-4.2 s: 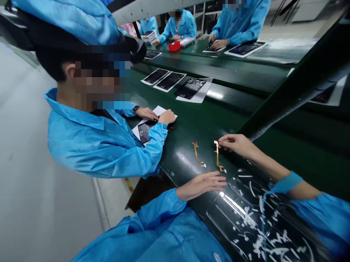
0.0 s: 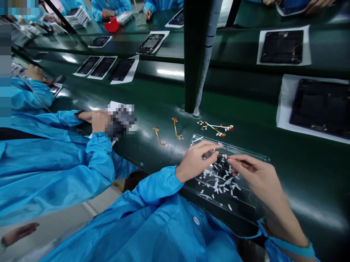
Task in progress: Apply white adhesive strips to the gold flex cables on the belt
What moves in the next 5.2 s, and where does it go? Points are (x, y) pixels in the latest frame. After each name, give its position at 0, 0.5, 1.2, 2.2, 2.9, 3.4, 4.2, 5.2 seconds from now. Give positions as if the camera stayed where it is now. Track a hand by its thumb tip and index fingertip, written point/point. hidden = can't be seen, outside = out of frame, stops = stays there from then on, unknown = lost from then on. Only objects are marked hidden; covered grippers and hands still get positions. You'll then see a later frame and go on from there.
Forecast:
gold flex cable: (224, 158) (224, 158) (221, 154) hidden (231, 161) (228, 160) (224, 149) (187, 154)
left hand: (219, 154)/(225, 150) (220, 156)/(220, 157) (209, 142)/(213, 140) (218, 161)/(222, 158) (231, 165)/(231, 163) (230, 162)/(227, 163) (224, 151)/(223, 159) (184, 154)/(186, 155)
right hand: (227, 161)/(227, 160) (227, 160)/(225, 160) (227, 169)/(225, 169) unknown

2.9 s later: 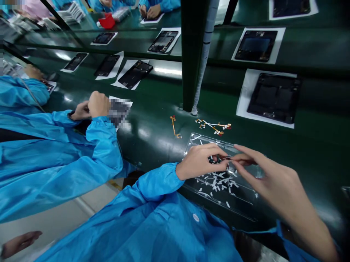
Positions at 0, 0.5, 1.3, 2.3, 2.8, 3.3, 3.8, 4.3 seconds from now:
gold flex cable: (227, 158) (225, 157) (221, 147) (185, 152) (158, 130) stops
gold flex cable: (217, 124) (217, 124) (217, 124) (217, 124) (210, 123) (204, 122) (225, 145) (215, 152)
left hand: (227, 162)/(228, 160) (226, 159)/(224, 160) (221, 148)/(219, 156) (181, 151)/(183, 153) (153, 145)/(154, 138) (164, 144)/(169, 144) (201, 147)/(203, 143) (212, 149)/(215, 148)
right hand: (237, 165)/(232, 148) (232, 159)/(232, 159) (226, 157)/(225, 153) (180, 148)/(181, 151) (172, 117)/(175, 119) (199, 122)/(205, 125) (223, 138)/(227, 139) (215, 155)/(213, 155)

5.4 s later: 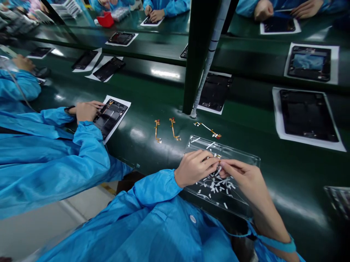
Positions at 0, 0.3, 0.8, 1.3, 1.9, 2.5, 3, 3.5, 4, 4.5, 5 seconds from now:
gold flex cable: (219, 167) (219, 166) (220, 162) (222, 166) (258, 179) (230, 167) (225, 165) (220, 157) (216, 156) (190, 149) (161, 132)
left hand: (218, 163)/(219, 161) (215, 161)/(214, 162) (215, 155)/(217, 156) (222, 165)/(222, 164) (215, 168)/(218, 165) (228, 170)/(229, 169) (227, 163)/(224, 168) (206, 141)/(211, 141) (214, 159)/(217, 142) (189, 155)/(190, 136) (158, 147)/(157, 140)
right hand: (220, 164)/(218, 163) (219, 164)/(218, 165) (221, 168)/(219, 167) (223, 171)/(220, 170) (257, 184)/(253, 159) (239, 172)/(233, 164) (231, 167)/(230, 170) (226, 166)/(223, 162) (228, 164)/(228, 165) (187, 149)/(187, 149) (168, 120)/(170, 120)

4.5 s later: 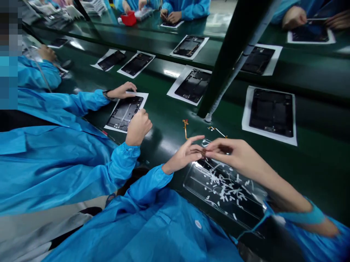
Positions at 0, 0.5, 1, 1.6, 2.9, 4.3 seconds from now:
gold flex cable: (203, 153) (173, 132) stops
gold flex cable: (219, 132) (217, 131) (216, 131) (232, 157) (233, 165) (229, 165)
left hand: (203, 158)/(205, 139) (171, 147)/(169, 139) (188, 152)/(192, 155) (229, 157)/(231, 155) (231, 167)/(233, 165) (227, 165)/(229, 165)
right hand: (204, 152)/(202, 152) (182, 121)/(183, 121) (213, 130)/(217, 133) (234, 160)/(232, 161) (235, 170)/(227, 170) (234, 167)/(226, 164)

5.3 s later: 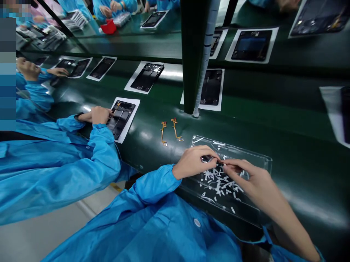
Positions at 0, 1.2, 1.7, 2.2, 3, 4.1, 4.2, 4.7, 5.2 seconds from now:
gold flex cable: (220, 162) (222, 163) (251, 177) (231, 165) (229, 162) (225, 158) (225, 159) (209, 159) (162, 135)
left hand: (215, 160)/(221, 160) (217, 161)/(218, 161) (213, 163)/(224, 160) (229, 168)/(229, 165) (230, 165)/(229, 167) (225, 162)/(231, 165) (222, 161)/(227, 163) (208, 161)/(209, 163) (158, 151)/(160, 141)
right hand: (225, 168)/(221, 166) (225, 168)/(222, 166) (255, 186)/(250, 156) (240, 172)/(230, 156) (235, 165)/(239, 170) (233, 163)/(233, 164) (237, 164)/(236, 165) (211, 163)/(208, 160) (159, 125)/(163, 125)

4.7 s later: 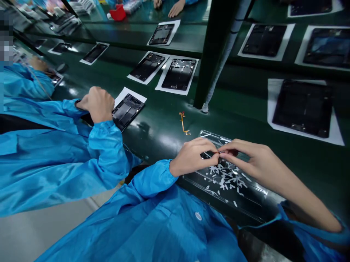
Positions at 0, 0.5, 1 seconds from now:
gold flex cable: (220, 152) (170, 127) (172, 126)
left hand: (218, 154)/(218, 156) (167, 142)/(167, 133) (180, 153)/(182, 154)
right hand: (222, 156)/(218, 153) (168, 117)/(172, 118) (248, 158)/(260, 168)

